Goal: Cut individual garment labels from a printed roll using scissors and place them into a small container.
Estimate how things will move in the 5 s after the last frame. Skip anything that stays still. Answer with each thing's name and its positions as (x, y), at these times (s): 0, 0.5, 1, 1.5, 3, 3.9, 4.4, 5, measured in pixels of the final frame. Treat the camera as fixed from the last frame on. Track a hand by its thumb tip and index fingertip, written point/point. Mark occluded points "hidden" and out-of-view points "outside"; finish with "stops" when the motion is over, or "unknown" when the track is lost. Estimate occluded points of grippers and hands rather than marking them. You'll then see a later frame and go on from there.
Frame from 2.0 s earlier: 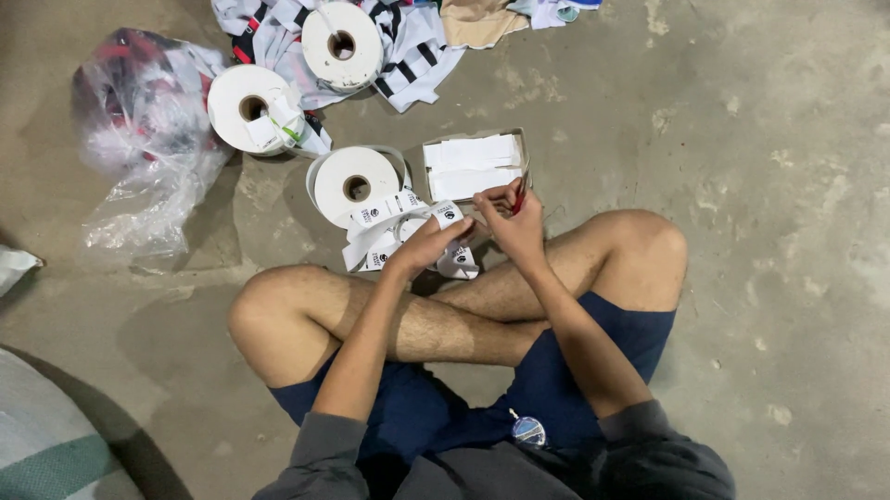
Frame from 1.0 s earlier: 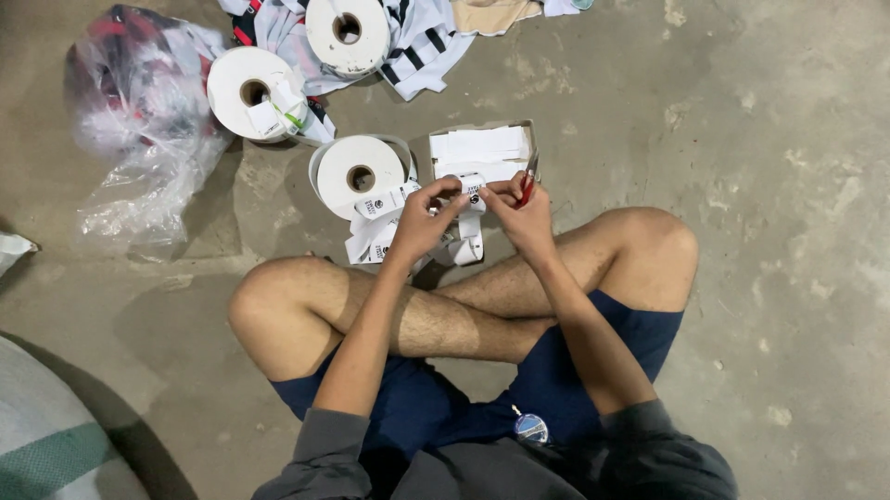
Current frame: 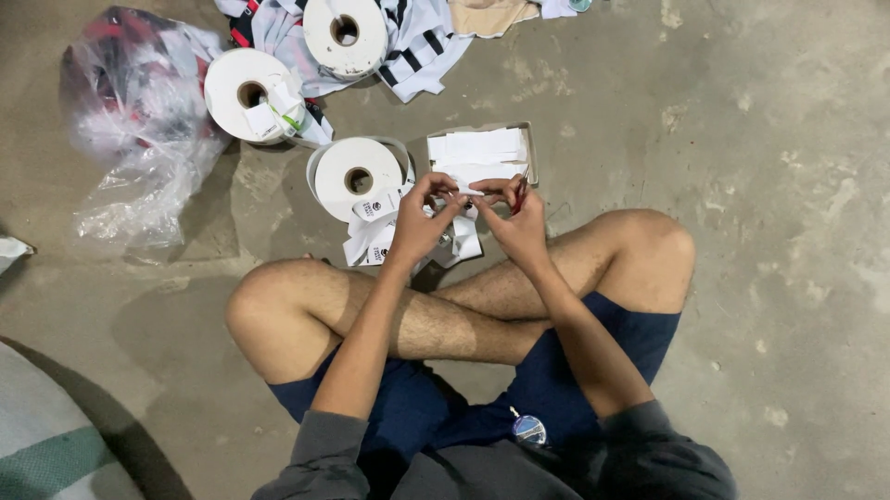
red thread snips: (521, 192) (527, 189) (528, 189) (538, 183) (533, 189) stops

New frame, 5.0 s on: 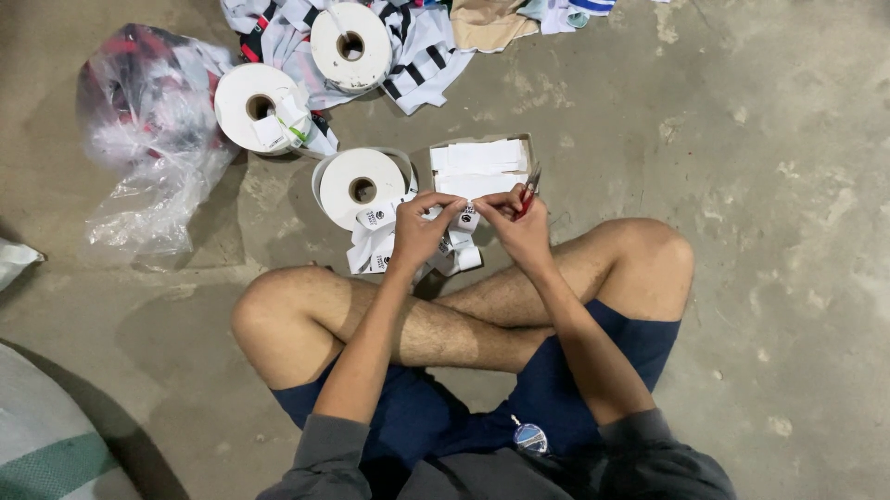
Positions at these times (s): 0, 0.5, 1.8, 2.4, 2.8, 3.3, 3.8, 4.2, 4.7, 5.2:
red thread snips: (530, 192) (531, 189) (477, 206) stops
printed white label strip: (455, 233) (454, 235) (438, 231) (438, 228) stops
left hand: (464, 204)/(465, 199) (466, 201)/(466, 198) (428, 185)/(435, 184) (431, 187)/(439, 186) (430, 186)/(438, 185) (435, 187)/(440, 188) (436, 187)/(443, 186) (440, 186)/(446, 186) stops
right hand: (473, 203)/(515, 213) (470, 202)/(515, 214) (470, 212)/(471, 193) (473, 212)/(477, 194) stops

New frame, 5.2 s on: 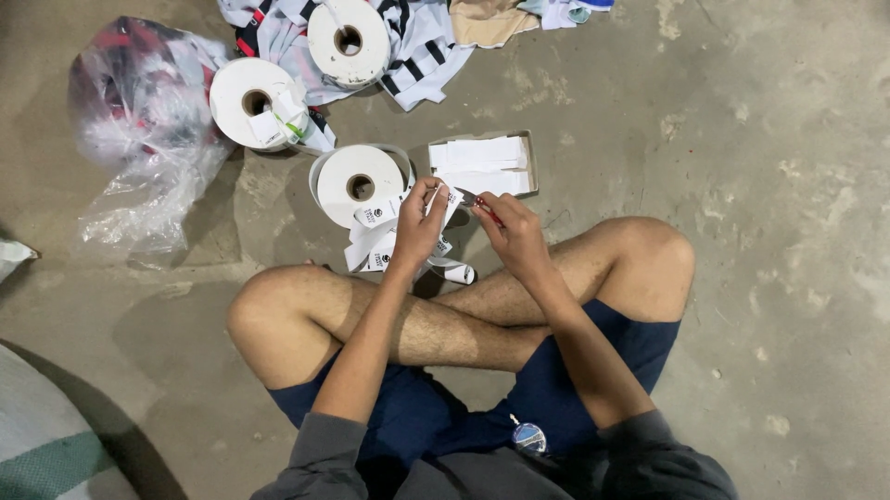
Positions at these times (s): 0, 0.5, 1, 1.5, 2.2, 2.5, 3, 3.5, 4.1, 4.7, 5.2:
red thread snips: (477, 201) (497, 186) (507, 192) (499, 196) (480, 199) (481, 199) (479, 200) (482, 198) (481, 200) (480, 201) (488, 198)
left hand: (444, 187)/(449, 186) (443, 186)/(443, 187) (476, 214)/(478, 209) (466, 201)/(464, 201) (431, 181)/(433, 183) (436, 181)/(437, 182) (435, 179)/(436, 183) (443, 183)/(442, 185) (447, 186)/(446, 188) (449, 190)/(447, 190) (437, 182)/(439, 185)
right hand: (475, 208)/(478, 195) (504, 191)/(486, 204) (480, 196)/(484, 205) (477, 203)/(479, 207) (474, 210)/(476, 189) (474, 209)/(476, 188) (472, 209)/(476, 188) (475, 210)/(483, 182) stops

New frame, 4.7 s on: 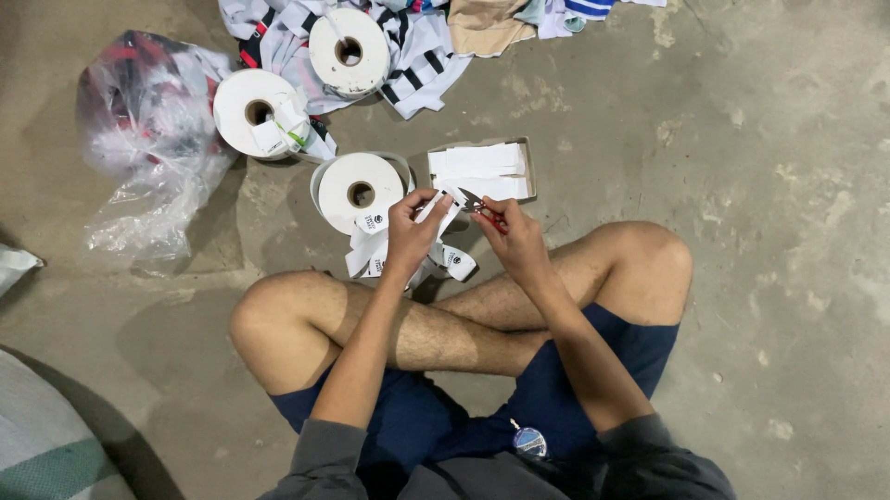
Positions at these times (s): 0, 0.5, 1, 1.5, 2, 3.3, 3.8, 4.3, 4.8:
red thread snips: (480, 207) (487, 204) (481, 207) (481, 207) (481, 209) (518, 186) (512, 195) (515, 157) (502, 150)
printed white label strip: (439, 232) (432, 230) (431, 231) (442, 231) (442, 234) (447, 231) (398, 240) (437, 240) (442, 235)
cut white garment label: hidden hidden hidden hidden hidden (468, 201) (482, 221) (475, 160) (481, 159)
left hand: (449, 196)/(447, 197) (437, 189)/(438, 191) (433, 189)/(435, 191) (455, 199)/(452, 201) (454, 199)/(451, 206) (468, 218)/(462, 216) (473, 232)/(474, 233) (456, 218)/(455, 216) (456, 212)/(453, 211)
right hand: (475, 217)/(489, 208) (479, 212)/(495, 203) (473, 217)/(488, 205) (474, 218)/(489, 209) (474, 217)/(489, 212) (510, 188)/(493, 184) (502, 200)/(485, 210) (506, 158)/(492, 159) (507, 159)/(505, 151)

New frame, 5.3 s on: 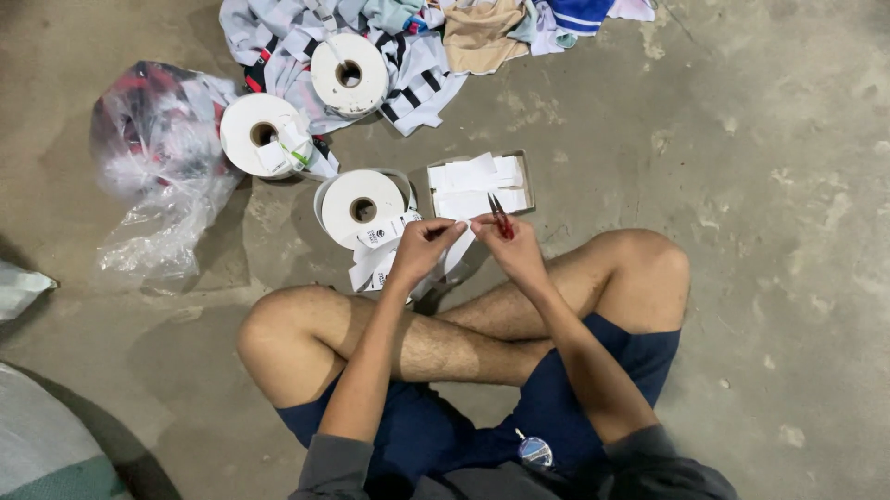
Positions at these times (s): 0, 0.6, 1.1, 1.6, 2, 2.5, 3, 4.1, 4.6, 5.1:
red thread snips: (499, 215) (490, 247) (481, 248) (509, 214) (501, 214) stops
printed white label strip: (451, 250) (439, 243) (437, 237) (443, 234) (449, 237) stops
left hand: (465, 222)/(467, 226) (429, 215)/(434, 206) (407, 204)/(417, 186) (455, 227)/(448, 194) (465, 229)/(461, 205) (468, 230)/(467, 225) (468, 228)/(464, 213) (461, 223)/(462, 217) stops
right hand: (472, 228)/(474, 226) (459, 265)/(467, 265) (462, 257)/(463, 250) (480, 224)/(484, 216) (474, 225)/(478, 221) (468, 225)/(470, 220) (467, 221)/(468, 224) (471, 228)/(472, 222) stops

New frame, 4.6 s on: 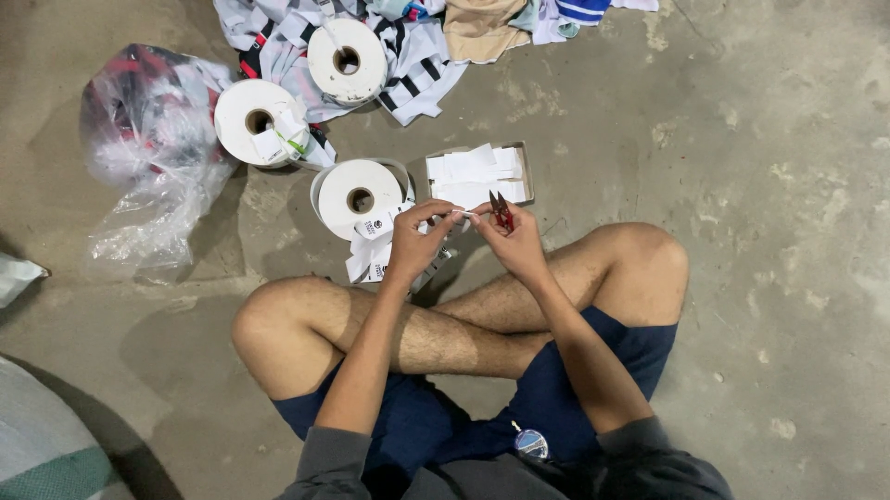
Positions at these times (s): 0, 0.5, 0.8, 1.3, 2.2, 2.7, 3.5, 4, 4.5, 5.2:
red thread snips: (501, 212) (502, 213) (504, 213) (527, 235) (508, 258) stops
printed white label strip: (451, 233) (450, 234) (449, 234) (441, 240) (421, 250) stops
left hand: (459, 211)/(463, 206) (457, 213)/(457, 206) (457, 212)/(458, 206) (474, 241)/(477, 232) (467, 254)/(469, 251) (464, 255)/(465, 252) (467, 256)/(465, 248) (466, 257)/(466, 251) stops
right hand: (470, 221)/(472, 215) (472, 219)/(473, 213) (473, 219)/(474, 211) (493, 233)/(492, 227) (475, 254)/(476, 245) (470, 254)/(472, 245) (476, 253)/(476, 245) (474, 253)/(476, 244) (476, 253)/(477, 246) (468, 265)/(473, 258)

